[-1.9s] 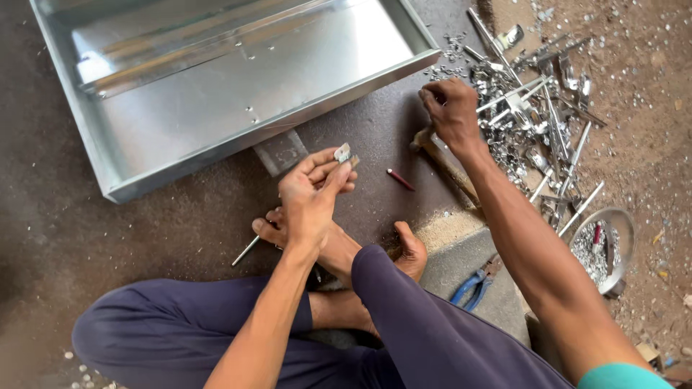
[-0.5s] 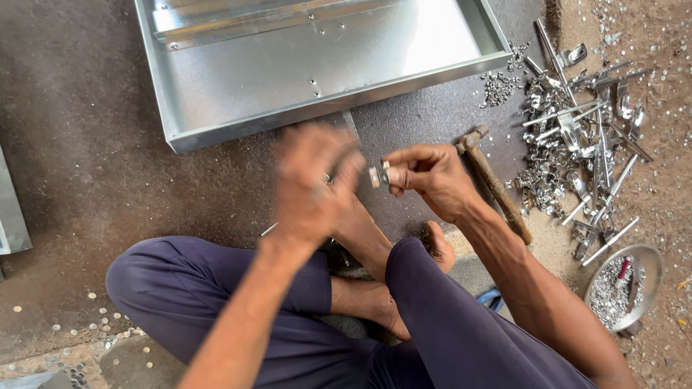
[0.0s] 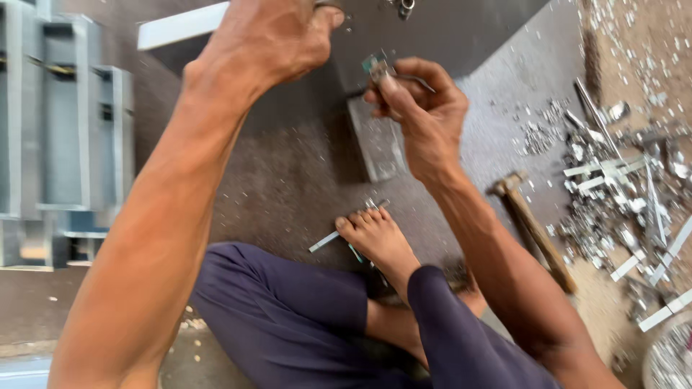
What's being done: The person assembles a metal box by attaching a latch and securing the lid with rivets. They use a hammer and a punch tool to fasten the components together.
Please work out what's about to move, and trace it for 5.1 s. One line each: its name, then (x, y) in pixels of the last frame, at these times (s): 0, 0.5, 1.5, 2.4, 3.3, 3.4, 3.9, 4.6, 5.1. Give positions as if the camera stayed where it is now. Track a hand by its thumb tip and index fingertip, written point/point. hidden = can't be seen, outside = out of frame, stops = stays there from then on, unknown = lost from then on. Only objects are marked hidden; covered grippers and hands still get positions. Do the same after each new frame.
metal box lid with inner rib: (368, 38) (417, 30) (356, 81) (353, 88) (354, 98) (366, 93) (362, 96) (366, 88) (386, 52)
small metal latch catch: (376, 69) (349, 20) hidden hidden hidden hidden hidden hidden hidden
wooden-handled hammer: (534, 230) (534, 230) (534, 230) (534, 230) (391, 171) (420, 153) (417, 179) (507, 187) (509, 187)
left hand: (331, 21)/(318, 12) (341, 8)/outside (341, 159)/(351, 158) (362, 182)/(350, 166) (352, 177)/(340, 165) (353, 179)/(341, 165) (354, 180)/(340, 164) (366, 156)/(369, 151) (319, 81)/(338, 84)
right hand: (392, 91)/(398, 71) (356, 29)/(359, 16) (385, 139)/(383, 142) (455, 174)/(478, 159) (422, 208)/(426, 212) (440, 200)/(434, 212) (455, 216)/(453, 221) (523, 213)/(537, 202) (339, 163)/(337, 117)

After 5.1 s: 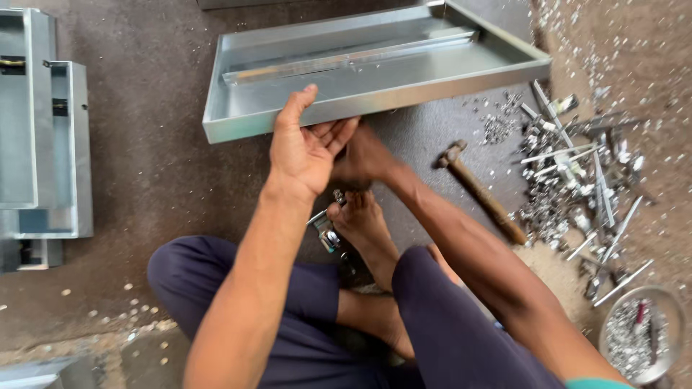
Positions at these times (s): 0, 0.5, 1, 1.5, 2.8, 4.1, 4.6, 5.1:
metal box lid with inner rib: (368, 70) (364, 80) (342, 95) (344, 99) (316, 72) (312, 122) (344, 141) (344, 141)
wooden-handled hammer: (481, 194) (481, 194) (464, 185) (392, 185) (460, 178) (454, 202) (469, 153) (445, 156)
sliding bolt latch with hasp: (324, 221) (324, 221) (324, 221) (324, 221) (324, 221) (268, 226) (248, 192) (224, 152)
left hand: (307, 94)/(324, 98) (334, 168)/(352, 166) (274, 138)/(268, 150) (283, 154)/(262, 148) (289, 138)/(265, 117) (321, 210)/(317, 196) (295, 222)/(292, 207) (217, 146)/(214, 140)
right hand: (325, 173)/(322, 130) (364, 167)/(365, 145) (479, 204)/(494, 199) (419, 225)/(414, 229) (476, 207)/(486, 216) (465, 119)/(443, 129) (473, 166)/(478, 166) (470, 112)/(474, 112)

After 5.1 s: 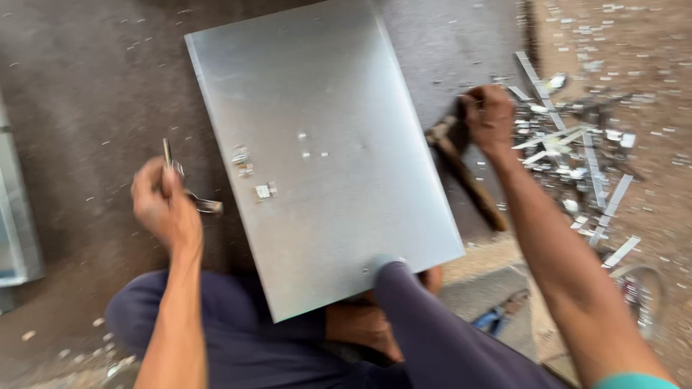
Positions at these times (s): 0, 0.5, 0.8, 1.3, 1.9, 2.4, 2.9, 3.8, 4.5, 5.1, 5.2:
metal box lid with inner rib: (319, 157) (319, 157) (319, 157) (319, 157) (319, 157) (319, 157) (319, 157) (332, 168) (343, 136) (316, 128) (308, 123)
sliding bolt latch with hasp: (182, 182) (337, 142) (324, 151) (298, 148) (302, 146) (292, 151) (304, 146) (323, 136) (401, 210) (362, 206) (356, 203)
left hand: (173, 167)/(168, 158) (366, 147)/(363, 141) (355, 151)/(352, 148) (318, 147)/(312, 142) (315, 147)/(312, 141) (312, 148)/(314, 138) (312, 144)/(317, 132) (307, 273)/(256, 162) (321, 225)/(331, 204) (293, 168)/(310, 156) (284, 166)/(304, 153)
right hand: (466, 96)/(471, 95) (440, 78)/(438, 76) (436, 69)/(436, 71) (336, 115)/(332, 110) (326, 128)/(327, 125) (325, 146)/(322, 140) (327, 144)/(343, 115) (363, 143)/(357, 117) (412, 158)/(384, 155) (374, 161)/(347, 160) (374, 161)/(345, 159)

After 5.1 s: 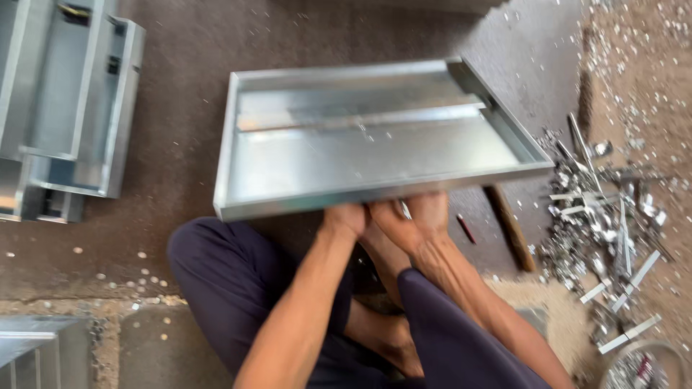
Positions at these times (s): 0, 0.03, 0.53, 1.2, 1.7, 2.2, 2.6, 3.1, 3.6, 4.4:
metal box lid with inner rib: (373, 138) (368, 133) (339, 86) (325, 121) (343, 126) (342, 125) (345, 121) (343, 134) (387, 115) (388, 115)
wooden-handled hammer: (508, 225) (508, 225) (508, 225) (498, 179) (447, 180) (433, 151) (548, 198) (419, 176) (520, 133) (436, 172)
sliding bolt latch with hasp: (404, 209) (399, 205) (359, 154) (361, 218) (369, 216) (370, 216) (368, 214) (363, 227) (406, 212) (408, 209)
left hand: (344, 169)/(359, 163) (336, 166)/(355, 159) (304, 91)/(328, 86) (319, 163)/(337, 160) (323, 160)/(341, 156) (322, 158)/(340, 155) (323, 155)/(340, 151) (318, 160)/(336, 157) (357, 169)/(373, 165) (372, 186)/(410, 156)
right hand: (422, 173)/(398, 167) (421, 172)/(396, 166) (358, 159)/(376, 134) (503, 198)/(519, 205) (456, 239)/(448, 237) (435, 208)/(433, 226) (360, 217)/(349, 204) (434, 229)/(435, 219) (467, 196)/(481, 189) (459, 224)/(447, 234)

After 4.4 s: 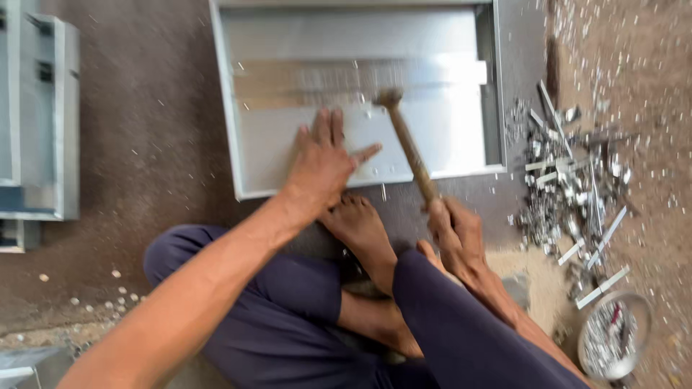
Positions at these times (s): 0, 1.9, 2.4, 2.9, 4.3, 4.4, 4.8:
metal box lid with inner rib: (357, 92) (211, 79) outside outside hidden hidden hidden
wooden-handled hammer: (410, 151) hidden (355, 250) stops
steel anvil block: hidden hidden (201, 331) (201, 331) (279, 112) (290, 108) (274, 208)
plain metal box lid: hidden hidden hidden hidden outside outside (495, 44)
right hand: (435, 205)/(424, 216) (355, 168)/(361, 154) (43, 203)/(46, 160) outside outside outside (546, 204)/(545, 208)

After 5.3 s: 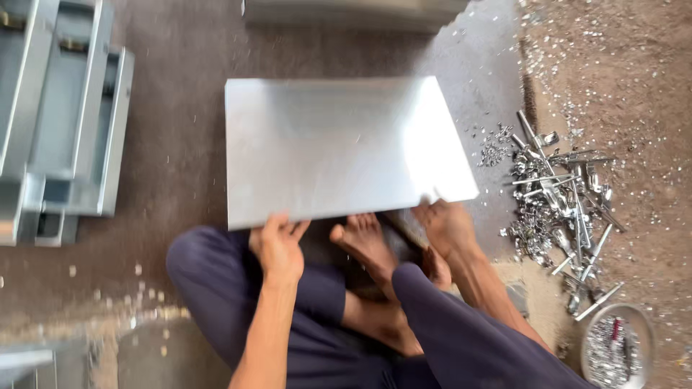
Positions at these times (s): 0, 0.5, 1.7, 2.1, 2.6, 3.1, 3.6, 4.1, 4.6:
wooden-handled hammer: (405, 232) (405, 232) (405, 232) (405, 232) (405, 232) (494, 234) (513, 265) (535, 241) (528, 273)
plain metal box lid: (346, 149) (349, 129) stops
small shiny metal bracket: hidden hidden (536, 259) (460, 222) (463, 212) (466, 200) (456, 224) (451, 215) (508, 228)
left hand: (281, 207)/(270, 191) (317, 217)/(307, 218) (482, 246)/(483, 241) (454, 212)/(457, 204) (429, 218)/(432, 214) (468, 206)/(468, 200) (455, 225)/(455, 216) (453, 223)/(445, 212) (502, 236)/(508, 235)
right hand: (435, 186)/(428, 183) (490, 216)/(495, 210) (533, 252)/(546, 245) (460, 229)/(469, 220) (468, 226)/(471, 223) (468, 266)/(474, 251) (492, 317)/(491, 313) (488, 287)/(483, 280) (505, 322)/(510, 315)

